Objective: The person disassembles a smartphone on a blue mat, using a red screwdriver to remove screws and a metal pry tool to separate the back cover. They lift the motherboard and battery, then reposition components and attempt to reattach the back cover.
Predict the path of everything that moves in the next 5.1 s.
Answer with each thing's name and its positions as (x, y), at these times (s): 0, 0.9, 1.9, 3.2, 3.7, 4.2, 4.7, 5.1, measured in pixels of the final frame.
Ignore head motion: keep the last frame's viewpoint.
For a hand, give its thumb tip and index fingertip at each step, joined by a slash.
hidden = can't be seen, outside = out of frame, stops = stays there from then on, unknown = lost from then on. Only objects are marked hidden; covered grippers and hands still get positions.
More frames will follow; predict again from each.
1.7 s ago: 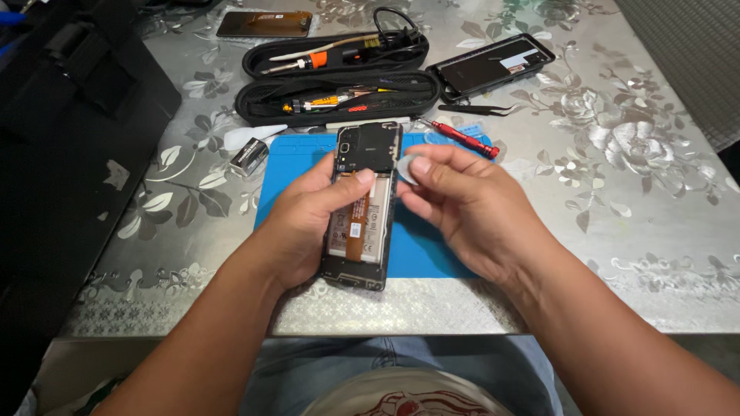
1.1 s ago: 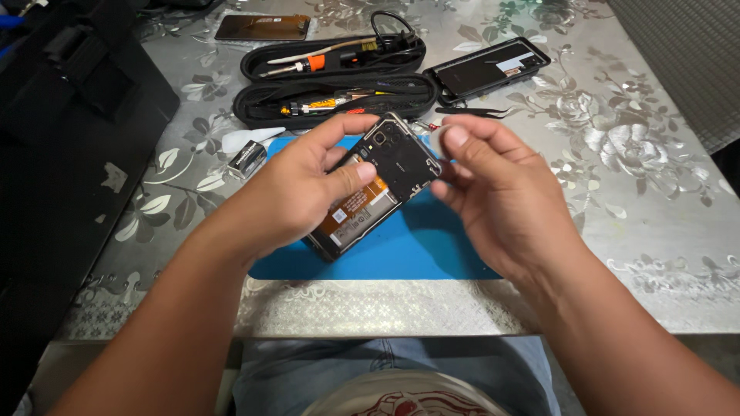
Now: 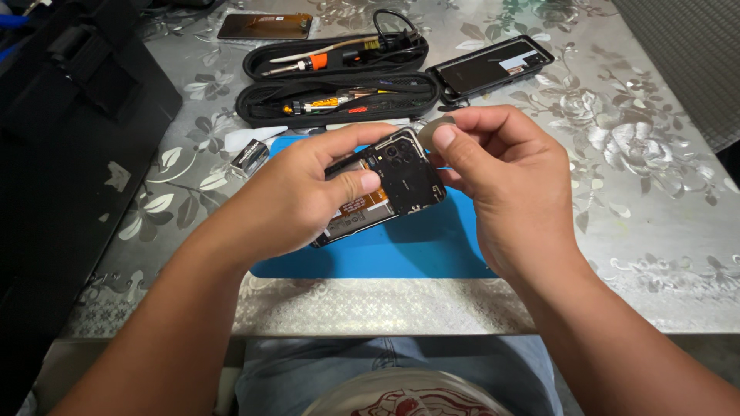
opened smartphone with exposed battery: (368, 193) (356, 189) (366, 187) (365, 214) (370, 217) (367, 224) stops
black motherboard cover with copper patch: (407, 172) (397, 182) (395, 189) (394, 170) (396, 176) (423, 168) (416, 178) (407, 142)
left hand: (375, 182)/(401, 138) (365, 188)/(388, 156) (366, 189)/(392, 157) (388, 178)/(383, 172) (382, 200)/(363, 171) (380, 188)/(370, 159) (400, 178)/(397, 151) (396, 146)/(390, 125)
right hand: (445, 132)/(449, 124) (442, 142)/(438, 128) (453, 151)/(450, 141) (419, 173)/(419, 149) (427, 180)/(420, 156) (446, 169)/(438, 160) (442, 165)/(427, 161) (439, 153)/(430, 141)

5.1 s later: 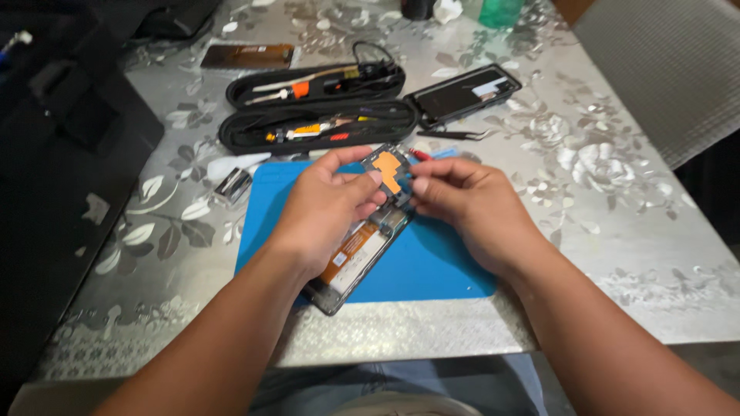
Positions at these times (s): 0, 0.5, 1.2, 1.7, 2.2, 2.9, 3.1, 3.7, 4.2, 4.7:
black motherboard cover with copper patch: (390, 172) (429, 125) (458, 94) stops
left hand: (379, 177)/(373, 156) (447, 152)/(422, 86) (474, 114)/(450, 57) (442, 118)/(442, 91) (342, 150)/(342, 138) (330, 158)/(334, 146) (337, 164)/(339, 152) (362, 216)/(363, 216) (375, 215)/(372, 213) (379, 219)/(357, 214)
right hand: (420, 183)/(411, 171) (464, 138)/(454, 127) (496, 126)/(493, 116) (489, 129)/(482, 124) (456, 165)/(457, 147) (454, 169)/(450, 158) stops

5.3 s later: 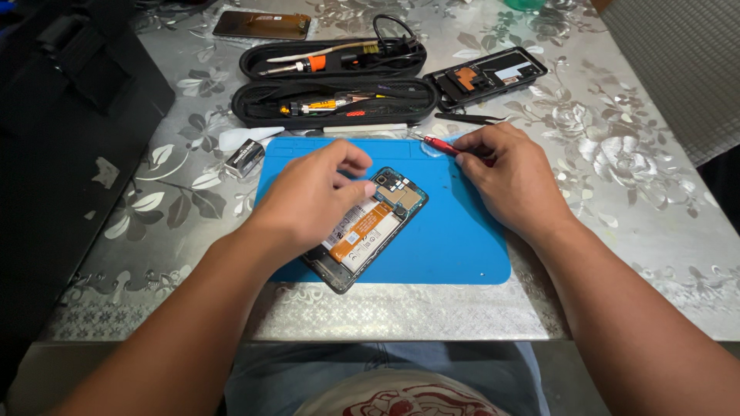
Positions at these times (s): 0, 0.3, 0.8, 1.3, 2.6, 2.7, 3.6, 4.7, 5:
opened smartphone with exposed battery: (364, 229) (366, 229) (368, 229) (377, 215) (387, 218) (387, 218) (390, 210) (380, 208) (377, 211)
left hand: (373, 189)/(365, 170) (366, 226)/(351, 201) (374, 267)/(356, 200) (394, 242)/(358, 181) (387, 192)/(387, 175) (388, 192)/(389, 175) (381, 187)/(388, 169) (374, 179)/(383, 158) (378, 177)/(386, 159)
right hand: (462, 159)/(460, 144) (469, 154)/(465, 139) (401, 227)/(406, 193) (409, 188)/(410, 157) (409, 177)/(412, 142) (404, 179)/(410, 143) (411, 174)/(414, 124) (418, 168)/(410, 133) (416, 170)/(408, 132)

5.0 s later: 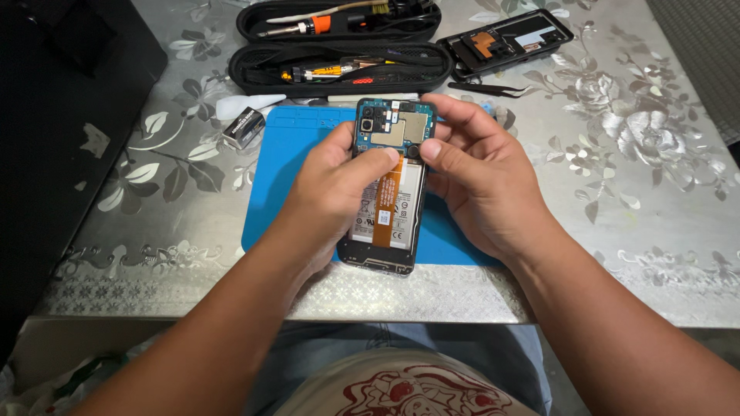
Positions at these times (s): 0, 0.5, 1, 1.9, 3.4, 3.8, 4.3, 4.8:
opened smartphone with exposed battery: (386, 188) (386, 191) (384, 191) (388, 192) (392, 194) (397, 193) (383, 206) (384, 213)
left hand: (391, 152)/(398, 132) (393, 156)/(399, 133) (390, 154)/(397, 136) (385, 157)/(397, 144) (388, 157)/(398, 137) (381, 158)/(391, 129) (383, 173)/(388, 144) (396, 183)/(387, 144)
right hand: (432, 144)/(424, 102) (429, 147)/(421, 108) (426, 148)/(420, 109) (427, 148)/(420, 112) (431, 147)/(428, 111) (436, 147)/(435, 109) (430, 153)/(428, 141) (436, 149)/(434, 140)

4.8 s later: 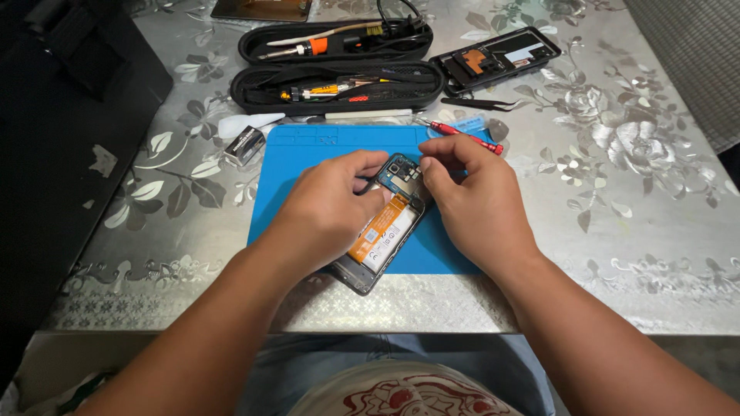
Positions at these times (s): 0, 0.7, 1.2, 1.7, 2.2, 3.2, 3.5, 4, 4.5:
left hand: (389, 194)/(381, 157) (389, 191)/(385, 159) (389, 191)/(386, 162) (381, 179)/(383, 154) (379, 177)/(384, 156) (379, 181)/(387, 161) (387, 200)/(385, 194) (396, 204)/(402, 190) (401, 207)/(407, 191)

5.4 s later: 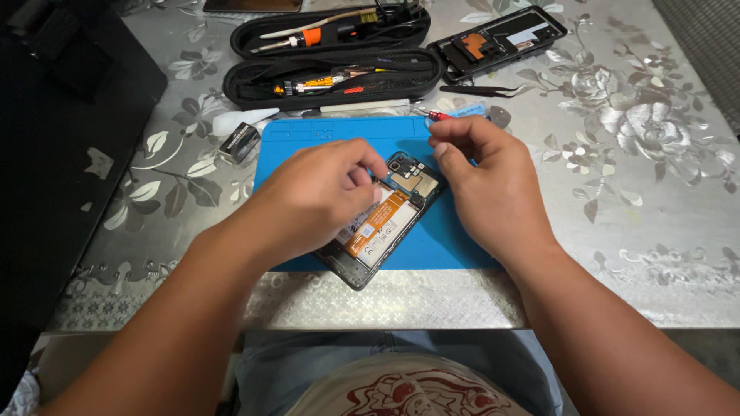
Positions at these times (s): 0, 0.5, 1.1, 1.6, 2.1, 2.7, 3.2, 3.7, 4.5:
opened smartphone with exposed battery: (380, 220) (380, 220) (380, 220) (386, 216) (379, 220) (377, 221) (377, 221) (377, 221) (373, 206)
left hand: (377, 195)/(379, 182) (391, 197)/(388, 191) (398, 198)/(391, 193) (414, 245)/(386, 156) (403, 232)/(376, 137) (346, 203)/(349, 177) (355, 208)/(358, 181) (379, 244)/(358, 182) (401, 226)/(328, 148)
right hand: (438, 147)/(432, 137) (436, 147)/(431, 136) (435, 149)/(431, 138) (440, 145)/(434, 132) (435, 150)/(431, 139) (435, 151)/(431, 140) (434, 152)/(429, 143) (436, 151)/(432, 141) (407, 191)/(415, 151)

